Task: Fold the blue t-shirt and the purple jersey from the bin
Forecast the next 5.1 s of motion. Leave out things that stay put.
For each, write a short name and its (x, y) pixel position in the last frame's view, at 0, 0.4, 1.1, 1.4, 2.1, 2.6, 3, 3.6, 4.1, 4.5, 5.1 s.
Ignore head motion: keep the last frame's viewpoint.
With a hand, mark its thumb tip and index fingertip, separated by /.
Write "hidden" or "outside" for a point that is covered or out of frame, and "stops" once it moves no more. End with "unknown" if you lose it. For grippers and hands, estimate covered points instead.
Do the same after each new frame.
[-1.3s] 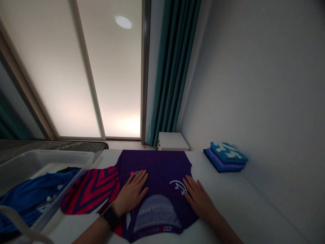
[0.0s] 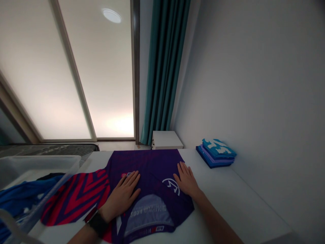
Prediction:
left hand: (139, 190)/(142, 175) (139, 190)/(142, 175) (140, 190)/(142, 176) (133, 185)/(137, 172) (95, 177)/(103, 168) (95, 178)/(95, 176) (93, 182)/(103, 172) (115, 165)/(119, 163) (106, 172)/(113, 167) (109, 173)/(113, 167) (125, 203)/(130, 184)
right hand: (174, 174)/(178, 164) (172, 180)/(174, 170) (151, 185)/(153, 172) (140, 186)/(143, 173) stops

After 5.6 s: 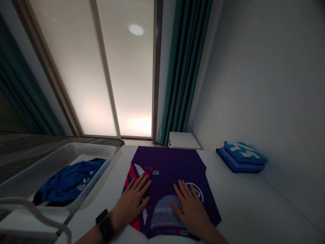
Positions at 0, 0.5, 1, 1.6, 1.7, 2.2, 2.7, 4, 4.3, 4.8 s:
left hand: (148, 198)/(153, 181) (147, 200)/(152, 182) (137, 161)/(140, 161) (130, 164)/(136, 163) (130, 165)/(135, 164) (132, 164)/(136, 165) stops
right hand: (172, 204)/(174, 185) (172, 207)/(174, 188) (163, 182)/(160, 178) (153, 177)/(148, 177) (153, 179)/(148, 179) (155, 189)/(148, 197) (152, 169)/(155, 169) (157, 174)/(152, 166) (162, 176)/(157, 167) (169, 170)/(163, 165)

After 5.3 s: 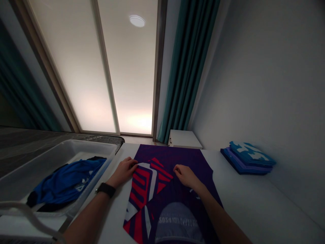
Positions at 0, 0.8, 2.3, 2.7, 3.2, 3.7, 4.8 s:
left hand: (138, 164)/(139, 164) (137, 164)/(138, 164) (151, 178)/(154, 163) (158, 189)/(160, 172) (144, 177)/(143, 164) (145, 174)/(144, 164) (134, 168)/(136, 160)
right hand: (176, 171)/(174, 172) (172, 174)/(173, 176) (180, 169)/(175, 164) (163, 186)/(160, 172) (163, 187)/(160, 173) (158, 181)/(156, 169) (137, 186)/(139, 169)

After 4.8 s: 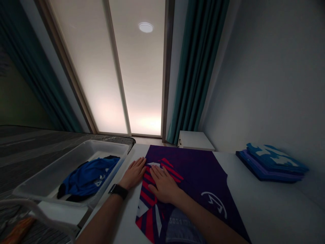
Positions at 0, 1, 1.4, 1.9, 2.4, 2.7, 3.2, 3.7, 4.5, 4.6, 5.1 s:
left hand: (144, 168)/(146, 160) (146, 192)/(149, 174) (140, 217)/(148, 189) (139, 210)/(147, 187) (139, 207)/(146, 187) (139, 208)/(146, 187) (139, 206)/(146, 187) (141, 174)/(144, 167) (147, 164)/(144, 167) stops
right hand: (148, 185)/(149, 169) (153, 193)/(151, 178) (153, 197)/(153, 179) (174, 187)/(173, 174) (149, 180)/(151, 167) (153, 175)/(154, 165) (160, 168)/(162, 159) unknown

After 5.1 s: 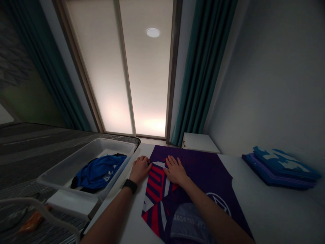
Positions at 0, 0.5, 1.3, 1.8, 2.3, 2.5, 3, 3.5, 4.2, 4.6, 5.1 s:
purple jersey with red-striped sleeve: (183, 190) (183, 190) (183, 190) (183, 190) (185, 189) (184, 189) (184, 187) (181, 188) (181, 193) (180, 194) (181, 200)
left hand: (151, 164)/(149, 165) (151, 164)/(149, 164) (150, 161)/(150, 160) (152, 164)/(153, 161) (157, 194)/(164, 180) (159, 196)/(165, 180) (172, 212)/(176, 190) (168, 213)/(173, 190) (168, 202)/(173, 182) (167, 201)/(173, 183) unknown
right hand: (163, 168)/(165, 159) (157, 171)/(159, 162) (191, 179)/(191, 168) (205, 196)/(205, 181) (206, 196)/(205, 182) (205, 208)/(204, 189) (199, 216)/(201, 193) (197, 219)/(197, 195) (196, 211)/(195, 189) (194, 206)/(194, 187) (196, 215)/(195, 192)

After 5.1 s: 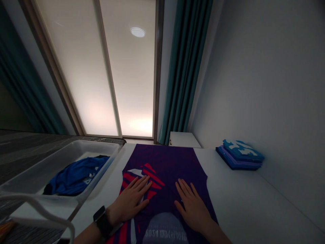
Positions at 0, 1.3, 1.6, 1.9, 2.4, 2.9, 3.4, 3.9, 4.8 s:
purple jersey with red-striped sleeve: (165, 193) (165, 184) (165, 184) (165, 184) (165, 180) stops
right hand: (174, 201)/(175, 182) (165, 166)/(161, 161) (163, 165)/(158, 161) (163, 165)/(158, 161) (163, 165)/(158, 162) (163, 165)/(158, 161) (163, 165)/(158, 161) (164, 164)/(158, 161) (177, 151)/(173, 149)

